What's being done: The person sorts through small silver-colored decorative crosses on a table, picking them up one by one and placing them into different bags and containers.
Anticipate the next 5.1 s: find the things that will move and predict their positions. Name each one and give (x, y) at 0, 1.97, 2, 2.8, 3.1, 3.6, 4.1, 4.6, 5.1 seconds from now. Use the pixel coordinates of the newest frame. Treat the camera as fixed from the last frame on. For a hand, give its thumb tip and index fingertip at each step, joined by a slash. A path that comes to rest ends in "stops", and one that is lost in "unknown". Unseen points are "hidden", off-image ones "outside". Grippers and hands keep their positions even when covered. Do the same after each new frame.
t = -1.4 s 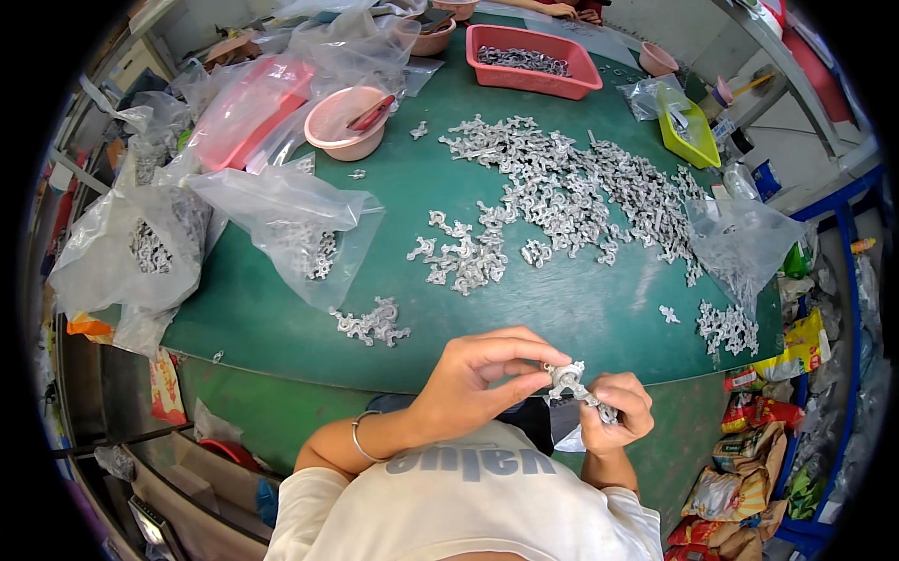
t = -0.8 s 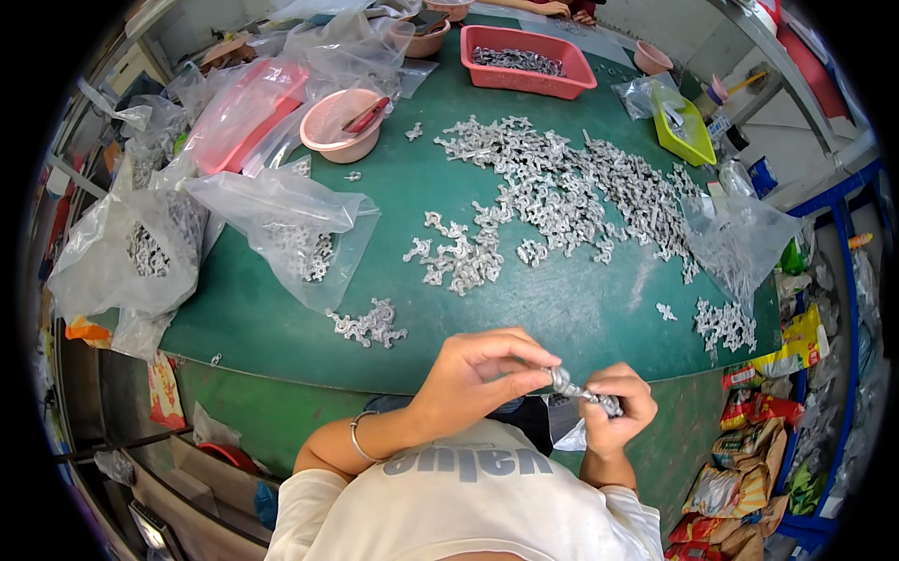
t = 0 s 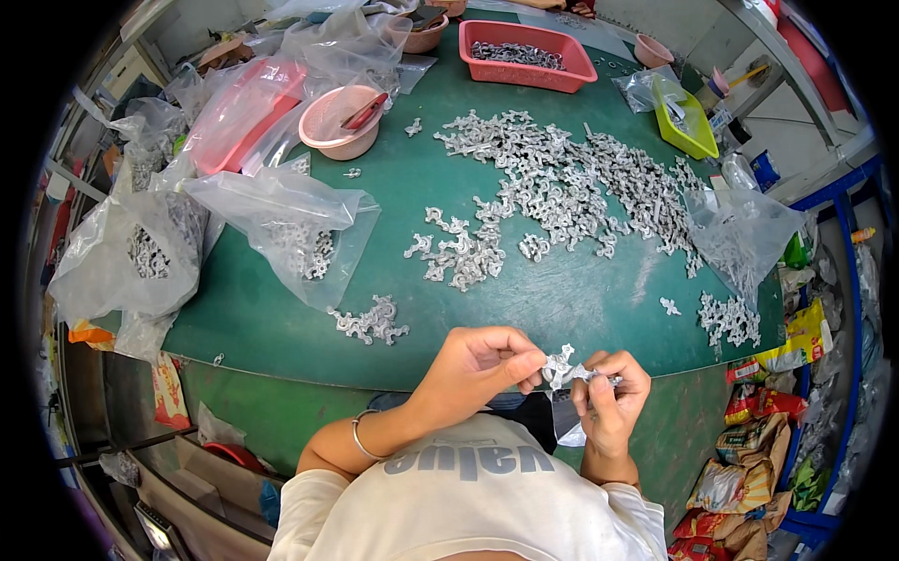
small silver cross: (560, 369) (559, 387) (559, 387) (564, 384) (568, 382) (570, 390) (570, 385) (576, 380) (560, 366)
bunch of silver crosses: (607, 380) (575, 418) (575, 418) (574, 408) (609, 395) (614, 397) (611, 394) (613, 393) (596, 384)
left hand: (536, 360)/(542, 365) (551, 376)/(580, 365) (551, 376)/(580, 365) (556, 377)/(583, 364) (552, 384)/(574, 361) (552, 398)/(572, 367) (555, 390)/(575, 363) (556, 389)/(580, 361) (539, 373)/(562, 349)
right hand: (593, 376)/(592, 378) (533, 429)/(552, 417) (533, 429)/(552, 417) (541, 420)/(552, 407) (589, 402)/(582, 396) (600, 402)/(590, 398) (599, 398)/(590, 395) (608, 393)/(600, 391) (584, 389)/(582, 385)

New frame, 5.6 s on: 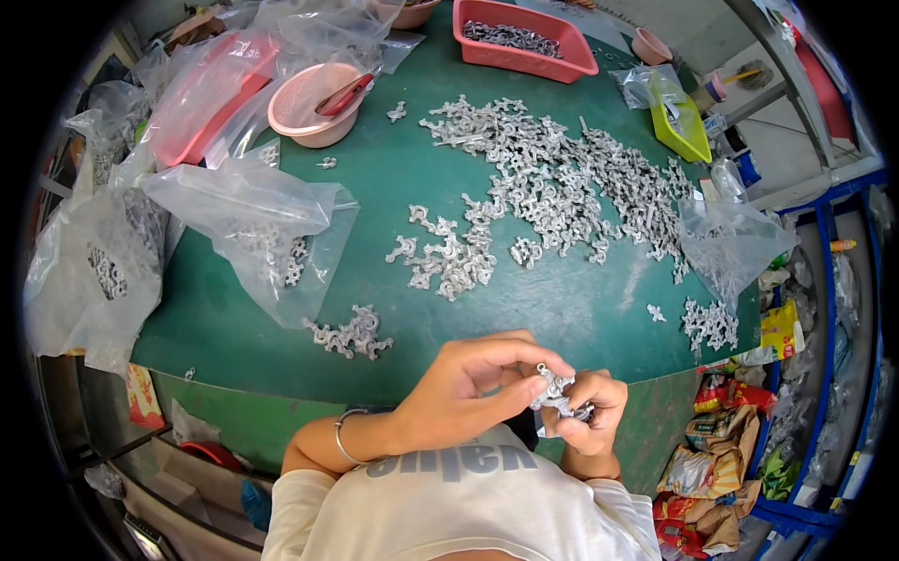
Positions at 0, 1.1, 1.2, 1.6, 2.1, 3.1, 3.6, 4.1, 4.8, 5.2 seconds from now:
small silver cross: (553, 388) (596, 404) (599, 399) (601, 408) (600, 409) hidden hidden hidden hidden hidden
bunch of silver crosses: (579, 412) (630, 392) (637, 395) (639, 403) (639, 405) (579, 354) (563, 336) (594, 373) (601, 379) (602, 381)
small silver cross: hidden hidden hidden hidden hidden hidden (521, 316) (590, 393) (603, 406) (612, 406)
left hand: (537, 384)/(564, 371) (585, 427)/(602, 343) (582, 431)/(605, 366) (584, 429)/(610, 388) (584, 433)/(607, 387) (454, 300)/(452, 268) (468, 300)/(472, 287) (520, 370)/(527, 361) (530, 399)/(537, 382) (538, 399)/(545, 376)
right hand: (553, 424)/(564, 414) (606, 390)/(600, 379) (614, 392)/(609, 382) (623, 403)/(612, 391) (619, 405)/(612, 393) (590, 311)/(583, 317) (540, 331)/(534, 311) (565, 366)/(562, 354) (581, 373)/(572, 364) (589, 368)/(576, 362)

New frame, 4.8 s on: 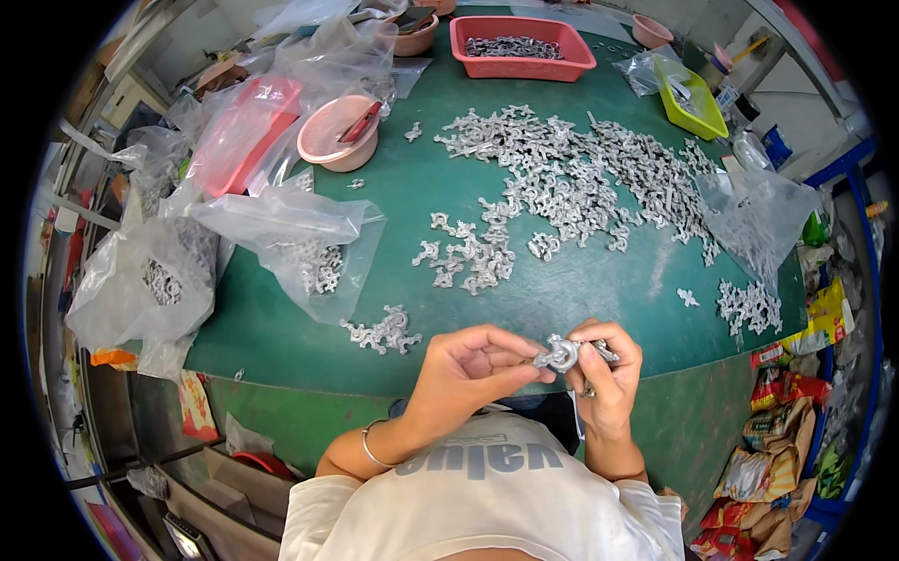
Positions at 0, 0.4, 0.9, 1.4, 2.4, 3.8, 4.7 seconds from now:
bunch of silver crosses: (604, 353) (608, 357) (594, 322) (585, 300) (571, 361) (576, 385) hidden
small silver cross: (559, 353) (573, 357) (717, 310) (701, 342) stops
small silver cross: hidden hidden hidden hidden (531, 317) (528, 346) hidden
left hand: (527, 372)/(533, 355) (537, 374)/(544, 351) (514, 342)/(516, 310) (468, 310)/(467, 282) (509, 332)/(513, 309) (496, 331)/(502, 343) (480, 322)/(477, 302)
right hand: (582, 347)/(572, 339) (592, 343)/(578, 338) (721, 323)/(720, 319) (569, 298)/(569, 283) (557, 317)/(543, 316) (574, 335)/(559, 341) (511, 305)/(518, 300)

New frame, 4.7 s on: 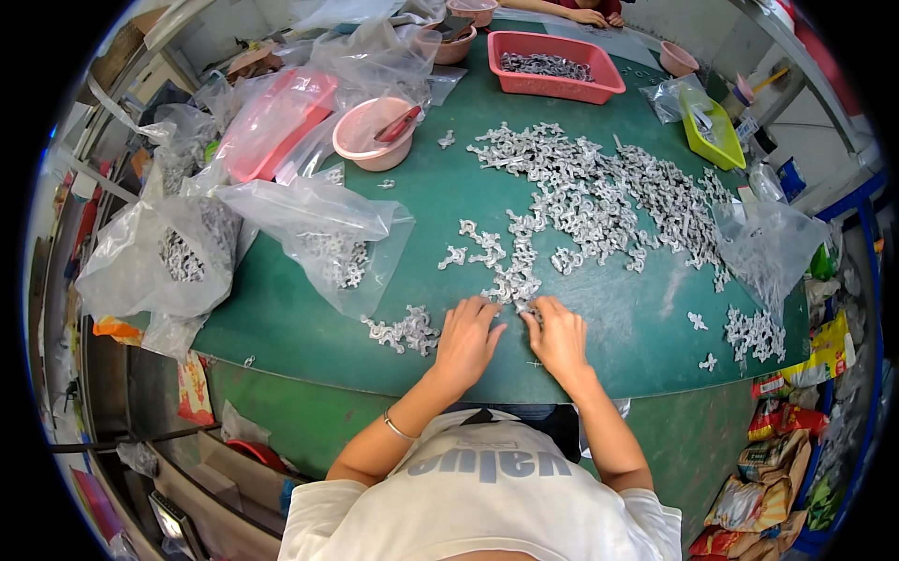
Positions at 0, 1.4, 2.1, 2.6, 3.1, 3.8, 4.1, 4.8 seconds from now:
bunch of silver crosses: hidden (591, 365) (559, 310) hidden hidden (585, 391) stops
small silver cross: (525, 306) (557, 356) hidden hidden hidden hidden hidden hidden
small silver cross: hidden hidden hidden (539, 304) (548, 349) (563, 364) stops
left hand: (501, 328)/(500, 310) (522, 356)/(531, 368) (405, 325)/(398, 317) (483, 336)/(483, 311) (522, 355)/(538, 339) (527, 378)/(534, 364) (522, 365)/(531, 364) (521, 370)/(529, 375)
right hand: (532, 315)/(538, 310) (580, 347)/(570, 344) (538, 315)/(549, 294) (547, 303)/(547, 299) (562, 332)/(549, 333) (584, 352)/(571, 348) (585, 349)/(572, 348) (590, 345)/(567, 350)

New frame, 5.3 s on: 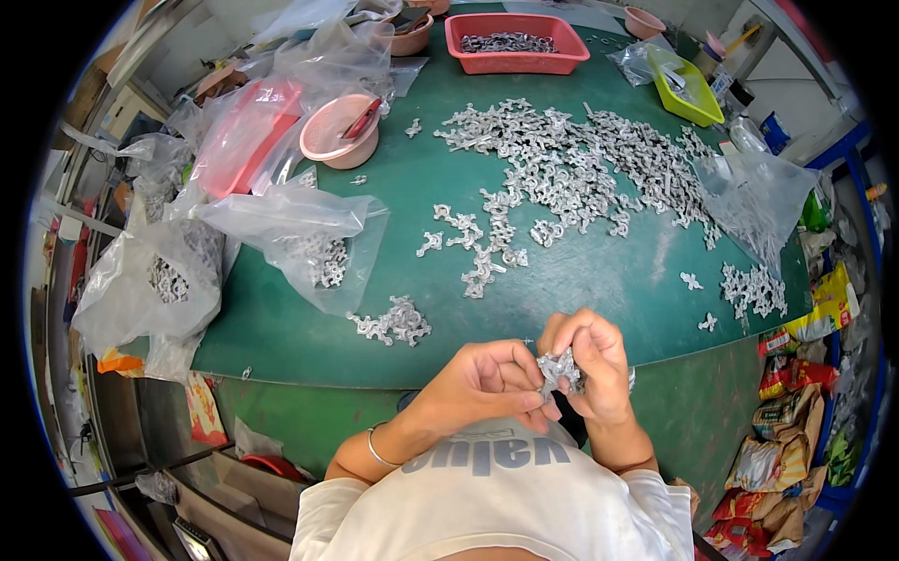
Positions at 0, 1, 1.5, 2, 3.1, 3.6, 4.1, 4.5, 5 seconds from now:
small silver cross: (558, 369) (574, 376) (600, 350) (512, 71) hidden hidden hidden hidden hidden
small silver cross: hidden hidden hidden hidden hidden hidden (492, 212) (392, 247) hidden
left hand: (539, 398)/(536, 385) (560, 409)/(554, 396) (586, 376)/(583, 372) (520, 89)/(512, 88) (416, 443)/(407, 447) (415, 448)/(413, 446) (412, 447)/(413, 442) (414, 444)/(414, 443) (419, 435)/(413, 440)
right hand: (586, 333)/(557, 348) (597, 345)/(572, 354) (616, 318)/(598, 326) (620, 279)/(607, 284) (544, 236)/(555, 223) (532, 234)/(543, 224) (496, 218)/(506, 215) (401, 232)/(411, 239) (511, 257)/(518, 233)

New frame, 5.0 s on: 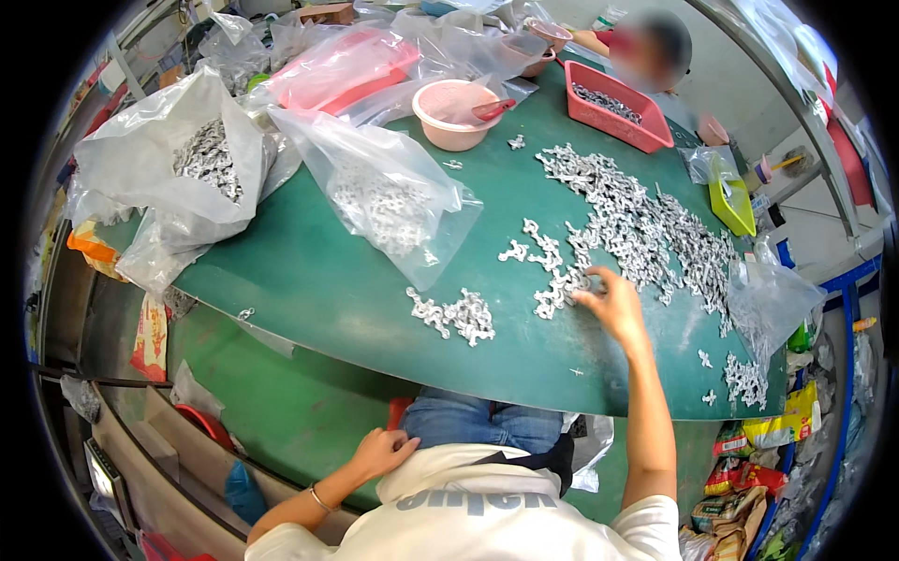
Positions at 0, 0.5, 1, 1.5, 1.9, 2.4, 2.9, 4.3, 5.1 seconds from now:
bunch of silver crosses: hidden hidden (624, 385) (630, 388) (632, 395) (634, 396) (634, 405) (629, 386) (633, 389)
small silver cross: hidden hidden (606, 348) (600, 377) (599, 385) (600, 389) (606, 392) (629, 371) hidden
small silver cross: hidden hidden (603, 330) (603, 330) (603, 330) (603, 330) (603, 330) (603, 330) (612, 374)
left hand: (415, 444)/(404, 448) (552, 438)/(553, 428) (576, 384)/(580, 349) (588, 386)/(594, 367) (586, 381)/(589, 376) (586, 376)/(586, 390) (594, 377)/(594, 391) (563, 370)/(568, 368) (584, 387)/(594, 373)
right hand: (579, 292)/(590, 272) (601, 310)/(600, 300) (627, 346)/(617, 354) (617, 380)/(613, 368) (616, 390)/(615, 383) (624, 394)/(615, 389) (623, 405)/(622, 390) (640, 358)/(635, 353) (618, 370)/(604, 379)

